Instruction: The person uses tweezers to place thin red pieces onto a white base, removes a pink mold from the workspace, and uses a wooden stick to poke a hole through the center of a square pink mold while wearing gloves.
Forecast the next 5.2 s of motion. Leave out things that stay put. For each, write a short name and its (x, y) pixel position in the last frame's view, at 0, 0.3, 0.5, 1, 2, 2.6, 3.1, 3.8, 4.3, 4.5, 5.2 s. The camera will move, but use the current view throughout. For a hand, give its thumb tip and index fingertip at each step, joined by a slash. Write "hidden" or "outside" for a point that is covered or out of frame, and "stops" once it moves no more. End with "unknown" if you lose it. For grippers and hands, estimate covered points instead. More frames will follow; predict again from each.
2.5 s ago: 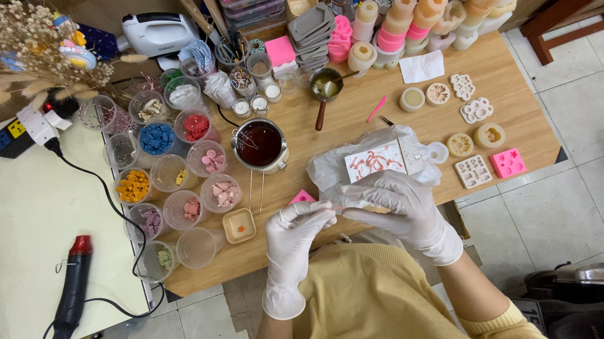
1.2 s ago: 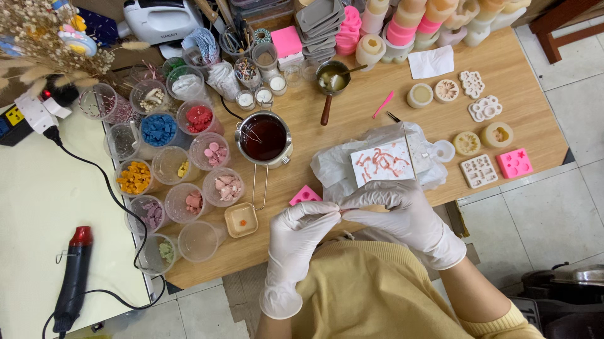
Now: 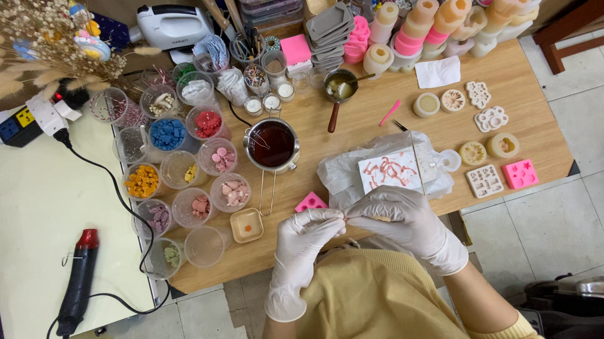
square pink silicone mold: (311, 202) (311, 202) (311, 202) (311, 202) (311, 202) (311, 202) (311, 202) (324, 210) (316, 210) (320, 215) (325, 200)
short reddish wick string: (344, 218) (344, 217) (344, 214) hidden hidden hidden hidden hidden hidden hidden (344, 194)
left hand: (338, 224)/(337, 215) (337, 224)/(336, 214) (337, 221)/(337, 212) (321, 230)/(309, 204) (454, 242)/(457, 227) (368, 198)/(348, 165) (233, 154)/(226, 133) (324, 205)/(324, 195) (309, 208)/(304, 202) (314, 203)/(307, 207) (309, 203)/(315, 195)
right hand: (356, 225)/(354, 211) (355, 222)/(353, 211) (355, 220)/(354, 210) (359, 213)/(361, 205) (460, 147)/(425, 124) (400, 154)/(370, 138) (295, 264)/(294, 233) (396, 185)/(395, 173) (404, 167)/(407, 161) (401, 167)/(406, 161) (352, 199)/(349, 192)

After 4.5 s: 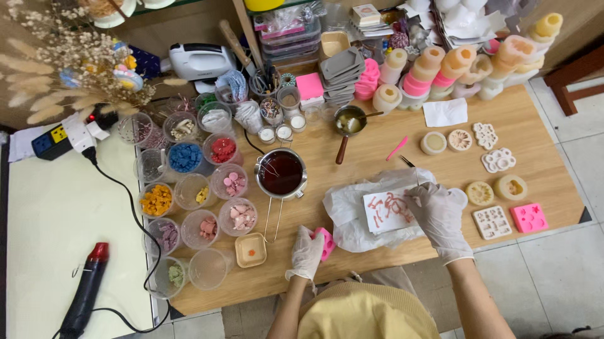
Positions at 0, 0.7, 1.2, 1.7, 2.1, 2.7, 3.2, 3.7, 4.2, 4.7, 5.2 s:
square pink silicone mold: (323, 243) (327, 230) (332, 232) (336, 233) (338, 231) (345, 231) (347, 233) (346, 231) (326, 249) (342, 251) (358, 248)
short reddish wick string: hidden (346, 225) hidden hidden hidden hidden hidden hidden hidden hidden (379, 253)
left hand: (318, 230)/(310, 233) (312, 232)/(318, 224) (317, 238)/(323, 224) (321, 238)/(325, 227) (325, 236)/(325, 223) (325, 237)/(331, 224) (328, 238)/(333, 225) (331, 240)/(333, 226) (295, 234)/(316, 215) (320, 252)/(331, 225) (330, 246)/(345, 223)
right hand: (405, 201)/(410, 196) (354, 231)/(351, 224) (345, 250)/(343, 240) (347, 249)/(349, 238) (341, 249)/(349, 237) (345, 256)/(348, 239) (350, 253)/(352, 240) (348, 254)/(347, 238) (378, 236)/(374, 231) (376, 248)/(373, 240) (386, 257)/(392, 250)

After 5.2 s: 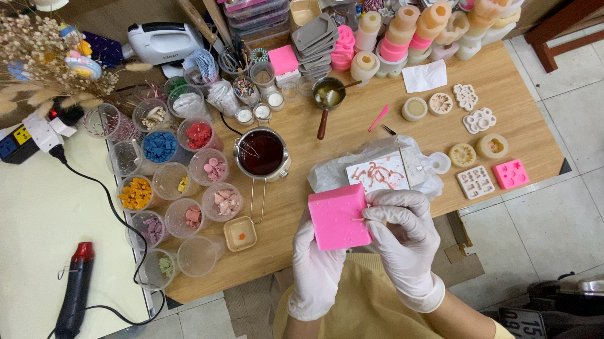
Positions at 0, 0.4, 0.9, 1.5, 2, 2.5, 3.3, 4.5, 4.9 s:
square pink silicone mold: (339, 218) (336, 221) (339, 221) (341, 226) (347, 228) (348, 235) (360, 239) (341, 228) (339, 229)
long wooden stick: (403, 164) (403, 164) (403, 164) (403, 164) (403, 164) (403, 164) (403, 164) hidden (449, 132)
short reddish wick string: (359, 220) (368, 223) (346, 236) (346, 234) (349, 240) (347, 249) hidden (335, 224) (330, 224)
left hand: (310, 218)/(326, 194) (316, 229)/(325, 202) (318, 230)/(330, 204) (323, 231)/(333, 208) (324, 229)/(335, 212) (324, 230)/(340, 212) (363, 247)/(361, 221) (331, 234)/(337, 215) (330, 235)/(333, 214)
right hand: (366, 224)/(372, 216) (375, 224)/(379, 214) (356, 248)/(368, 232) (363, 244)/(373, 221) (366, 248)/(371, 230) (368, 249)/(374, 230) (372, 235)/(371, 217) (406, 163)/(410, 165) (452, 151)/(446, 135)

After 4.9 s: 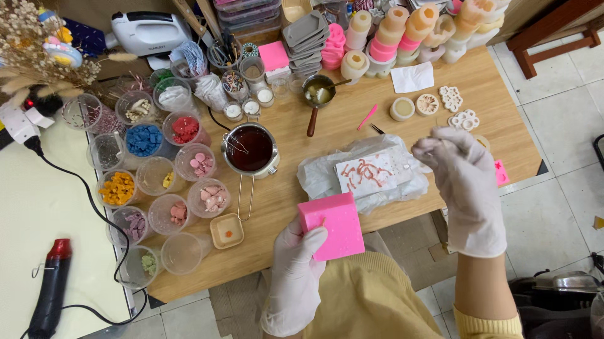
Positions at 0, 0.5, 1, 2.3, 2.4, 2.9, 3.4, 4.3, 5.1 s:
square pink silicone mold: (331, 226) (326, 227) (326, 232) (339, 243) (339, 244) (339, 242) (333, 235) (321, 223) (324, 223)
long wooden stick: (437, 132) (412, 222) (416, 239) (413, 228) (413, 227) (413, 224) (414, 241) (381, 273) (407, 273)
short reddish wick string: (322, 221) (318, 223) (321, 230) (342, 251) (343, 251) (346, 252) (332, 238) (328, 229) (331, 232)
left hand: (323, 232)/(325, 212) (317, 234)/(320, 212) (319, 241)/(319, 214) (337, 258)/(334, 229) (340, 257)/(336, 229) (342, 260)/(333, 220) (333, 247)/(329, 223) (329, 241)/(315, 215) (328, 235)/(320, 211)
right hand: (439, 150)/(433, 135) (383, 226)/(371, 220) (361, 242)/(372, 239) (367, 249)/(388, 244) (367, 248)/(389, 243) (368, 246)/(393, 241) (352, 235)/(373, 235) (339, 243)/(341, 234) (340, 246)/(347, 239)

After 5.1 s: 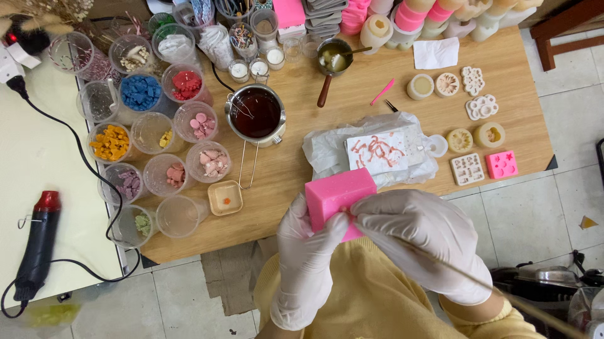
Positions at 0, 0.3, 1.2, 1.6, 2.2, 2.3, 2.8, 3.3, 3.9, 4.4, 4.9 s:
square pink silicone mold: (340, 202) (342, 203) (352, 215) (351, 217) (348, 220) (351, 222) (354, 228) (346, 218) (338, 209) (333, 201) (333, 206)
long wooden stick: (467, 278) (475, 218) (472, 195) (472, 202) (459, 191) (458, 190) (475, 193) (480, 211) (476, 237) (439, 286) (448, 295)
short reddish wick string: (346, 212) (348, 208) (351, 219) (350, 220) (354, 224) (357, 226) (358, 229) (349, 215) (344, 203) (342, 205) (344, 225)
left hand: (344, 215)/(335, 188) (347, 215)/(337, 187) (343, 219)/(345, 196) (342, 220)/(344, 197) (336, 226)/(342, 201) (329, 226)/(341, 201) (334, 225)/(345, 201) (333, 218)/(341, 196) (331, 216)/(333, 194) (340, 219)/(331, 196) (342, 236)/(328, 207)
right hand: (361, 229)/(373, 223) (367, 220)/(382, 213) (386, 215)/(404, 209) (380, 218)/(400, 217) (379, 214)/(400, 212) (380, 216)/(401, 215) (381, 220)/(405, 224) (372, 217)/(389, 212) (363, 210)/(379, 207) (366, 227)/(371, 221) (382, 276)/(365, 242)

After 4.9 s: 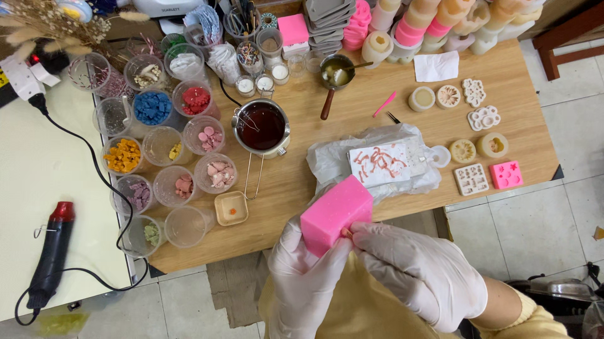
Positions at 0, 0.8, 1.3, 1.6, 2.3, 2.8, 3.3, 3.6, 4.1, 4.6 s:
square pink silicone mold: (336, 214) (344, 228) (349, 229) (349, 224) (341, 217) (339, 216) (349, 215) (348, 221) (357, 228) (354, 222)
long wooden stick: (447, 300) (461, 315) (462, 320) hidden hidden hidden (484, 299) (500, 293) (506, 222) (519, 227)
short reddish wick string: (346, 233) (359, 249) (363, 250) (365, 247) (353, 235) hidden hidden hidden hidden hidden
left hand: (344, 243)/(331, 215) (329, 250)/(329, 217) (337, 254)/(334, 218) (344, 255)/(336, 217) (341, 250)/(332, 215) (341, 244)/(333, 214) (350, 243)/(345, 212) (342, 237)/(343, 213) (356, 242)/(355, 208) (332, 220)/(343, 200)
right hand: (384, 282)/(367, 248) (382, 270)/(379, 260) (385, 270)/(384, 262) (383, 271)/(379, 256) (366, 255)/(390, 253) (362, 249)/(384, 248) (379, 252)/(386, 240) (380, 249)/(395, 242) (400, 240)/(408, 237) (431, 210)/(427, 205)

